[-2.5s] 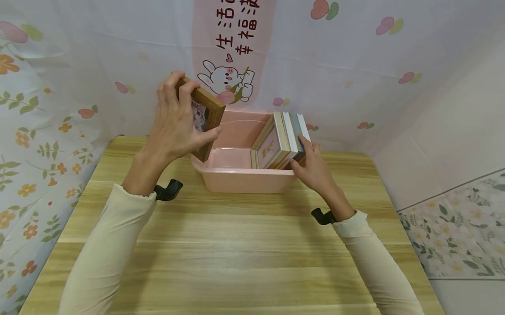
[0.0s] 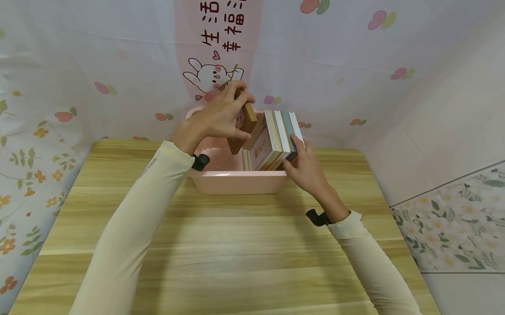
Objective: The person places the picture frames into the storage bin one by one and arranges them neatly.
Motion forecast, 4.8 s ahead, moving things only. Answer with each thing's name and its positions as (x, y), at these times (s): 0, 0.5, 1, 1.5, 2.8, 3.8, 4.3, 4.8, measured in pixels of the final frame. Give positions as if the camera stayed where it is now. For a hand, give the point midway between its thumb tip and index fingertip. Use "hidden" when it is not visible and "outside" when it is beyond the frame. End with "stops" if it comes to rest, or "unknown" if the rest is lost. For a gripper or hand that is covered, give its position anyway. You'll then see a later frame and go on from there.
brown wooden picture frame: (242, 125) (247, 135) (251, 140) (252, 142) (254, 148) stops
left hand: (254, 119) (259, 129) (261, 135) (262, 137) (263, 148) (260, 149) (262, 145) (258, 141)

